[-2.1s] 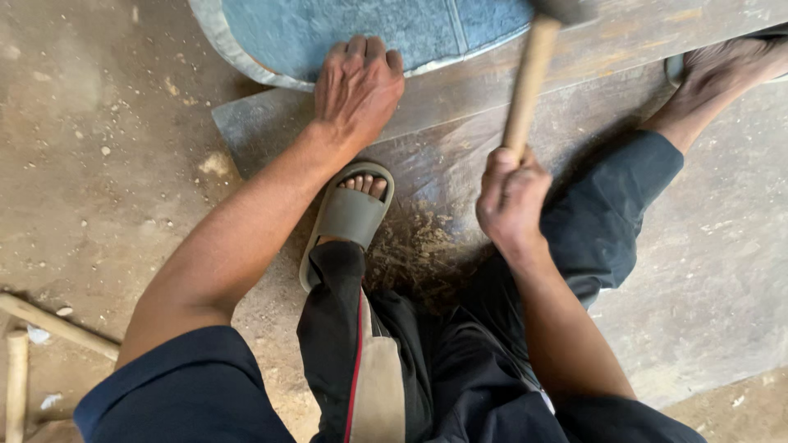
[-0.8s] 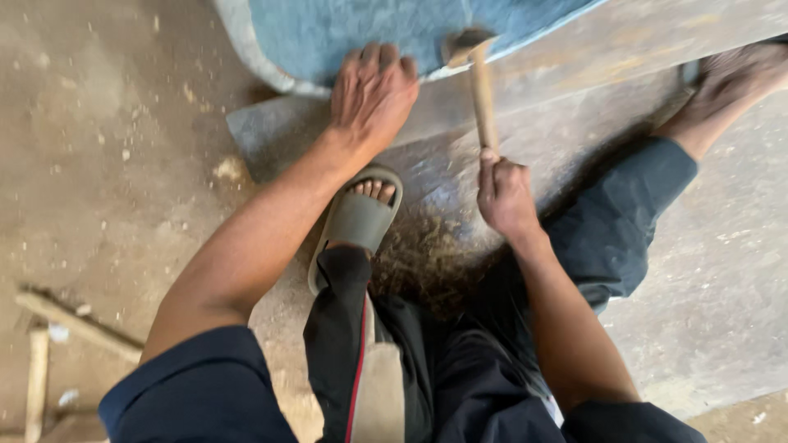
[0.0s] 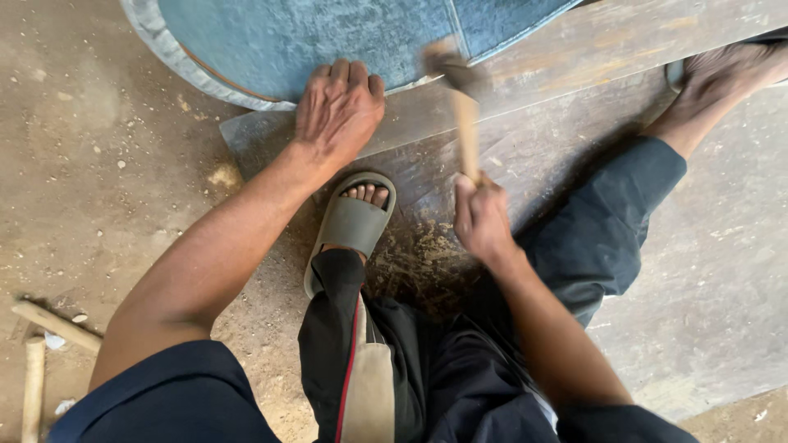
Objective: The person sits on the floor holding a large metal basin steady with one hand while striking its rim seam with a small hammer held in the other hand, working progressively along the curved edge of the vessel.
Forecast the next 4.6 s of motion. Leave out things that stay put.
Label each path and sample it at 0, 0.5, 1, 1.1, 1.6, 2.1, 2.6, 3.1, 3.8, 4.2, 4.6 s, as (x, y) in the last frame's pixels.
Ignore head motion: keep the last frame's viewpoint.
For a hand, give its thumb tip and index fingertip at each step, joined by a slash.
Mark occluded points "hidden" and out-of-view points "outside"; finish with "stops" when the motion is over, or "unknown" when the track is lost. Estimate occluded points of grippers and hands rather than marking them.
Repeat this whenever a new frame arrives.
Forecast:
large galvanized metal basin: (345, 34) (358, 25) (358, 36) (370, 26) (354, 34) (357, 29) (370, 26) (374, 27) outside (337, 19) (326, 38)
small wooden-handled hammer: (465, 123) (477, 85) (546, 83) (458, 100) (517, 64) (467, 99) (481, 74) (467, 95) (452, 100) (461, 96) (483, 106)
left hand: (357, 97)/(358, 92) (361, 92)/(361, 90) (363, 92)/(362, 89) (362, 92)/(363, 87) (364, 94)/(365, 87) (364, 93)/(365, 89) (369, 92)/(370, 84) (368, 94)/(369, 86) (347, 97)/(345, 88) (343, 105)/(344, 99) (345, 102)/(344, 99)
right hand: (467, 178)/(464, 199) (479, 165)/(474, 190) (489, 148)/(480, 173) (470, 152)/(467, 183) (489, 143)/(479, 175) (473, 152)/(467, 179) (479, 144)/(478, 177) (477, 144)/(482, 175) (455, 148)/(456, 173) (465, 159)/(459, 185) (468, 177)/(458, 204)

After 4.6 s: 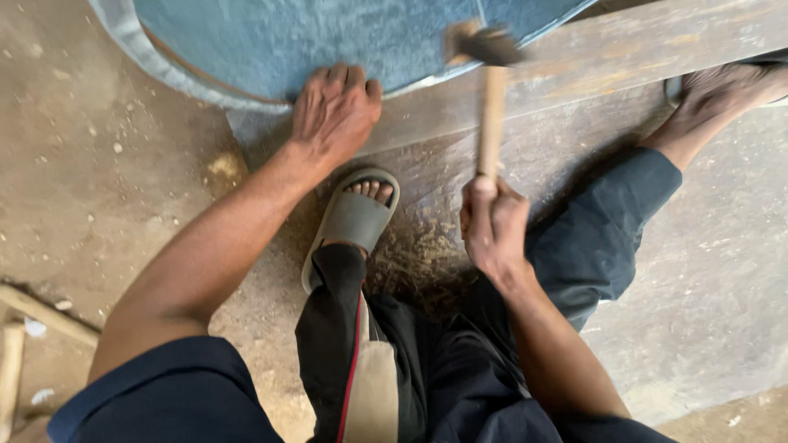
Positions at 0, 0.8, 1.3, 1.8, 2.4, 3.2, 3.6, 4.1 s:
large galvanized metal basin: (339, 34) (345, 38) (361, 33) (361, 32) (373, 26) (371, 28) (358, 15) outside
small wooden-handled hammer: (491, 111) (536, 86) (476, 89) (505, 74) (460, 92) (467, 98) (471, 199) (469, 213)
right hand: (473, 180)/(462, 206) (491, 162)/(476, 185) (474, 154)/(464, 177) (485, 150)/(478, 175) (467, 148)/(468, 177) (473, 141)/(476, 180) (461, 229)/(467, 253) (564, 26)/(584, 32)

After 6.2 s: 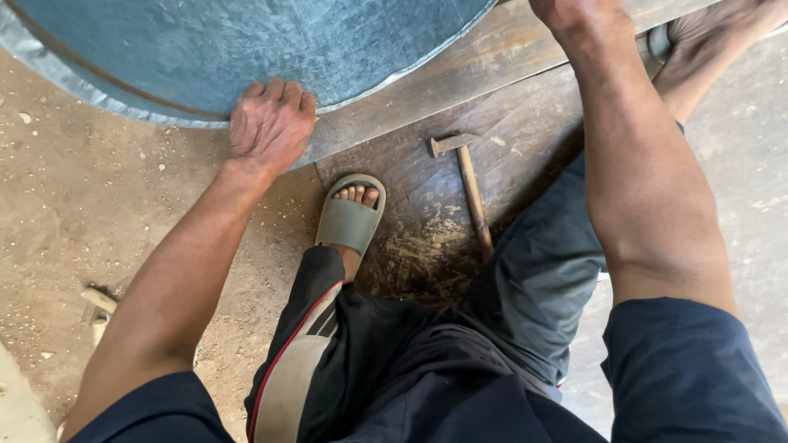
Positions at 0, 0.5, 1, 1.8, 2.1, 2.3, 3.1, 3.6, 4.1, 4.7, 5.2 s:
large galvanized metal basin: (246, 43) (301, 43) (366, 5) (381, 8) (428, 0) (434, 4) outside outside outside (402, 2) outside
small wooden-handled hammer: (472, 191) (472, 191) (472, 191) (532, 95) (517, 72) (609, 75) (638, 64) (533, 39) (517, 64) (546, 56) (534, 36)
left hand: (294, 113)/(296, 106) (300, 89)/(302, 88) (391, 51)/(387, 54) (395, 59)/(391, 61) (405, 46)/(399, 47) stops

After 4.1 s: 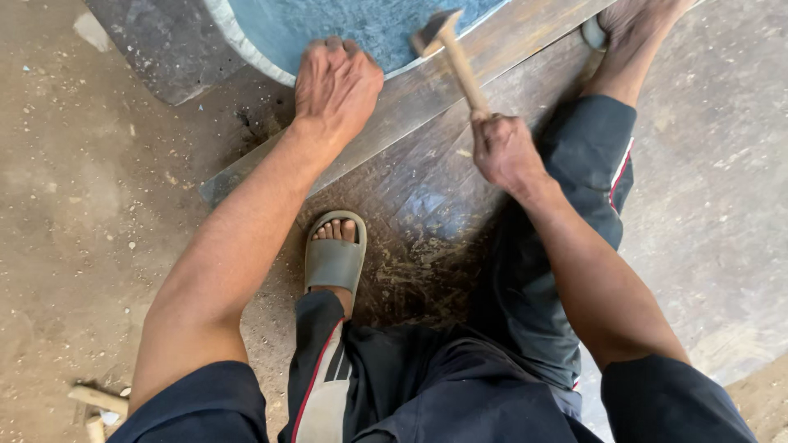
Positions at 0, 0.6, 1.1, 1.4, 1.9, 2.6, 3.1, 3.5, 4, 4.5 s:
large galvanized metal basin: (351, 25) (339, 35) (350, 22) (357, 19) (346, 34) (331, 36) (330, 26) (332, 29) (334, 40) (346, 26)
small wooden-handled hammer: (463, 71) (487, 61) (471, 44) (476, 42) (491, 54) (465, 88) (451, 79) (465, 50) (508, 55) (451, 52)
right hand: (476, 113)/(487, 136) (488, 102)/(487, 124) (480, 100)/(488, 122) (484, 103)/(491, 122) (489, 94)/(494, 116) (470, 143)/(472, 170) (464, 136)/(469, 163) (476, 120)/(480, 145) (487, 106)/(486, 130) (460, 104)/(469, 138)

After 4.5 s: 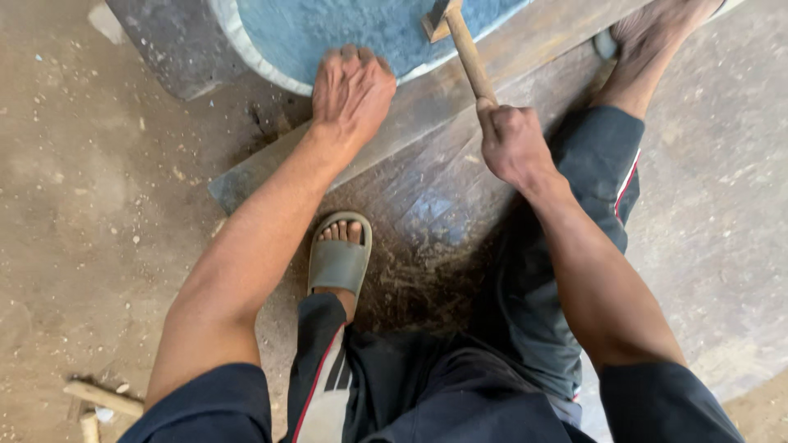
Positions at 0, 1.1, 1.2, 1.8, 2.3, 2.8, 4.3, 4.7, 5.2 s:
large galvanized metal basin: (363, 30) (357, 35) (357, 41) (354, 23) (331, 32) (326, 48) (344, 35) (354, 31) (359, 18)
small wooden-handled hammer: (468, 59) (486, 59) (479, 67) (454, 82) (476, 74) (511, 106) (454, 69) (458, 64) (468, 149)
left hand: (368, 78)/(364, 78) (371, 80)/(370, 81) (370, 79)/(369, 83) (360, 82)/(353, 79) (343, 93)/(338, 88) (345, 97)/(341, 95) (347, 95)/(346, 89) (345, 97)/(342, 97) (352, 93)/(350, 90)
right hand: (475, 111)/(482, 144) (487, 108)/(492, 134) (488, 108)/(495, 133) (465, 127)/(474, 152) (474, 143)/(468, 170) (475, 151)/(469, 167) (462, 122)/(473, 145) (468, 120)/(476, 148) (442, 170)/(455, 194)

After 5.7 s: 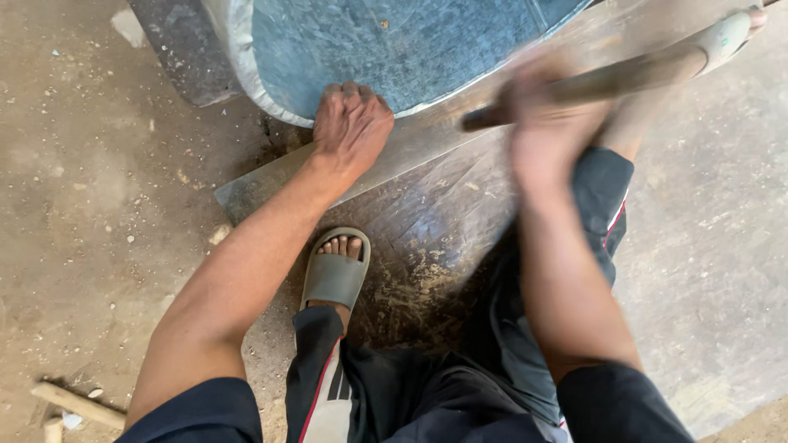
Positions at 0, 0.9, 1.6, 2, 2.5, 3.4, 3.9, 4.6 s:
large galvanized metal basin: (394, 44) (359, 65) (340, 66) (353, 71) (351, 79) (372, 61) (371, 73) (368, 76)
small wooden-handled hammer: (585, 86) (471, 136) (490, 113) (508, 101) (519, 107) (460, 95) (511, 105) (468, 119)
right hand: (532, 61)/(526, 88) (475, 194)/(469, 216) (485, 174)/(479, 193) (503, 164)/(494, 189) (495, 160)/(492, 178) (471, 149)/(476, 172) (497, 148)/(495, 175) (481, 153)/(485, 175)

